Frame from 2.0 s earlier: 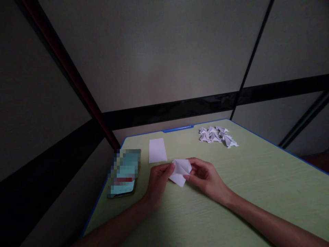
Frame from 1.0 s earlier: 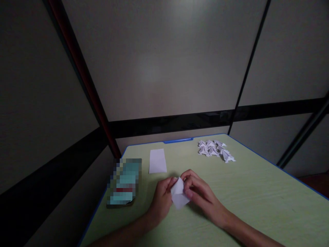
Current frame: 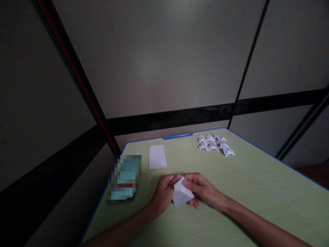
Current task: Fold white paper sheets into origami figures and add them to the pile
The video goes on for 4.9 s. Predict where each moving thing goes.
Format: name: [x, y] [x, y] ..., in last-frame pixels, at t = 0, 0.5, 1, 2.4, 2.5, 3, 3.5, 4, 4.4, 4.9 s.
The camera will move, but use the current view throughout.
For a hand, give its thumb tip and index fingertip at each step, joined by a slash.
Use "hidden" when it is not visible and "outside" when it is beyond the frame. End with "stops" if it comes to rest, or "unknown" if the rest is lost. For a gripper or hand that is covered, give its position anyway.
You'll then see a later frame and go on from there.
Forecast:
folded white origami paper: [182, 193] [183, 195] [183, 196] [178, 183] [178, 182] [179, 183] [180, 185] [185, 187] [186, 185] [178, 176]
left hand: [182, 176]/[179, 189] [184, 179]/[180, 192] [184, 188]/[181, 195] [180, 177]/[177, 185] [181, 177]/[178, 185] [177, 172]/[176, 184] [179, 174]/[177, 186] [182, 176]/[177, 190] [183, 177]/[181, 187] [180, 174]/[181, 180]
right hand: [182, 180]/[185, 193] [184, 179]/[187, 192] [186, 180]/[191, 193] [178, 189]/[183, 191] [178, 189]/[183, 191] [181, 176]/[185, 188] [181, 179]/[186, 186] [183, 176]/[188, 183] [184, 174]/[187, 180] [183, 181]/[184, 169]

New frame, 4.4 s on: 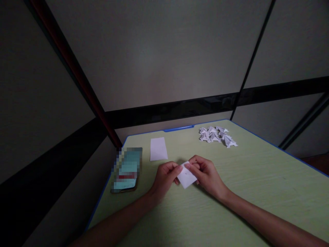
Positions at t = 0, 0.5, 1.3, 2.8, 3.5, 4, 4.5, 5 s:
folded white origami paper: [187, 176] [179, 167] [184, 176] [184, 178] [183, 178] [182, 177] [186, 170] [184, 162]
left hand: [184, 167]/[181, 177] [181, 165]/[181, 171] [185, 175]/[183, 180] [186, 175]/[183, 184] [185, 174]/[181, 182] [185, 173]/[183, 178] [183, 171]/[180, 177] [184, 171]/[183, 176]
right hand: [185, 164]/[188, 170] [184, 171]/[185, 160] [188, 173]/[188, 176] [185, 170]/[188, 172] [182, 170]/[190, 177] [184, 168]/[190, 177] [186, 165]/[189, 159] [186, 168]/[191, 159]

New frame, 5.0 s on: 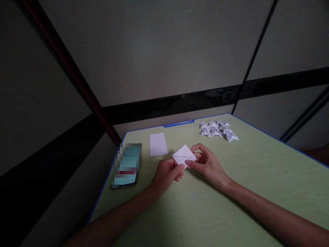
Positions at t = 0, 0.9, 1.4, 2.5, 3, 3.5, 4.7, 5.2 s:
folded white origami paper: [184, 156] [181, 163] [181, 164] [180, 164] [179, 163] [180, 163] [175, 160] [176, 160]
left hand: [185, 165]/[184, 170] [184, 162]/[186, 166] [184, 162]/[186, 167] [183, 162]/[185, 166] [183, 161]/[185, 165] [184, 162]/[185, 167] [181, 159]/[181, 161] [184, 162]/[183, 162]
right hand: [186, 163]/[192, 153] [185, 166]/[192, 157] [185, 164]/[191, 157] [186, 164]/[189, 158] [185, 166]/[190, 171] [187, 162]/[188, 168] [184, 165]/[186, 170] [185, 168]/[186, 171]

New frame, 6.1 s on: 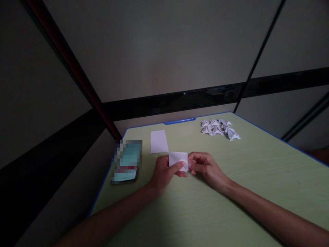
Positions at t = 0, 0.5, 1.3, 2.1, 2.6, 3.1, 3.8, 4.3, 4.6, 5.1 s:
folded white origami paper: [178, 161] [178, 160] [178, 161] [181, 164] [182, 170] [183, 174] [185, 170] stops
left hand: [186, 162]/[186, 165] [186, 161]/[187, 163] [185, 161]/[185, 168] [183, 159]/[184, 168] [186, 166]/[182, 173] [187, 170]/[184, 177] [186, 170]/[185, 173] [188, 170]/[185, 175] [187, 166]/[183, 175] [187, 164]/[186, 172]
right hand: [184, 166]/[189, 167] [183, 168]/[189, 169] [182, 169]/[190, 174] [186, 164]/[187, 162] [190, 167]/[186, 168] [189, 173]/[184, 163] [187, 164]/[190, 166] [185, 163]/[189, 166] [186, 160]/[188, 164] [185, 160]/[189, 163]

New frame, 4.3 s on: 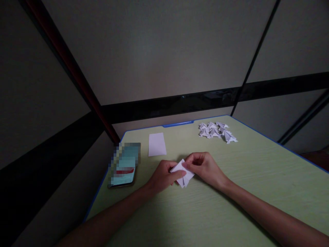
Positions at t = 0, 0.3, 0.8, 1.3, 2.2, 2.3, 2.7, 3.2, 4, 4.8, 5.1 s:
folded white origami paper: [182, 174] [181, 173] [182, 171] [180, 171] [179, 164] [178, 164] [187, 172] [177, 162] stops
left hand: [185, 173]/[182, 178] [185, 169]/[181, 178] [184, 167]/[183, 175] [183, 167]/[180, 174] [182, 163]/[180, 169] [182, 162]/[180, 168] [187, 172]/[185, 175] [179, 161]/[180, 165] [180, 162]/[183, 161] [181, 163]/[183, 162] [184, 164]/[184, 164]
right hand: [182, 166]/[186, 169] [183, 163]/[185, 167] [183, 163]/[186, 166] [181, 164]/[186, 167] [177, 177]/[181, 170] [176, 176]/[178, 172] [185, 159]/[189, 153] [181, 166]/[187, 164] [188, 164]/[184, 170] [182, 166]/[185, 168] [183, 166]/[186, 173]

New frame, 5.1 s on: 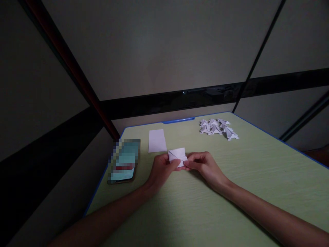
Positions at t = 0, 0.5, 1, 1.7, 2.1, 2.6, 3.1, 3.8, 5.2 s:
folded white origami paper: [177, 157] [176, 158] [176, 159] [178, 165] [178, 162] [181, 174] [178, 165] [182, 168] [181, 164]
left hand: [184, 160]/[184, 160] [183, 158]/[183, 160] [183, 161]/[183, 161] [182, 165]/[182, 169] [182, 160]/[182, 169] [186, 170]/[185, 179] [183, 163]/[181, 172] [185, 168]/[187, 170] [184, 163]/[185, 165]
right hand: [183, 162]/[186, 169] [185, 164]/[187, 166] [182, 166]/[189, 165] [181, 165]/[189, 171] [181, 163]/[189, 169] [182, 178]/[180, 190] [179, 175]/[179, 181] [191, 165]/[193, 172] [184, 168]/[190, 175]

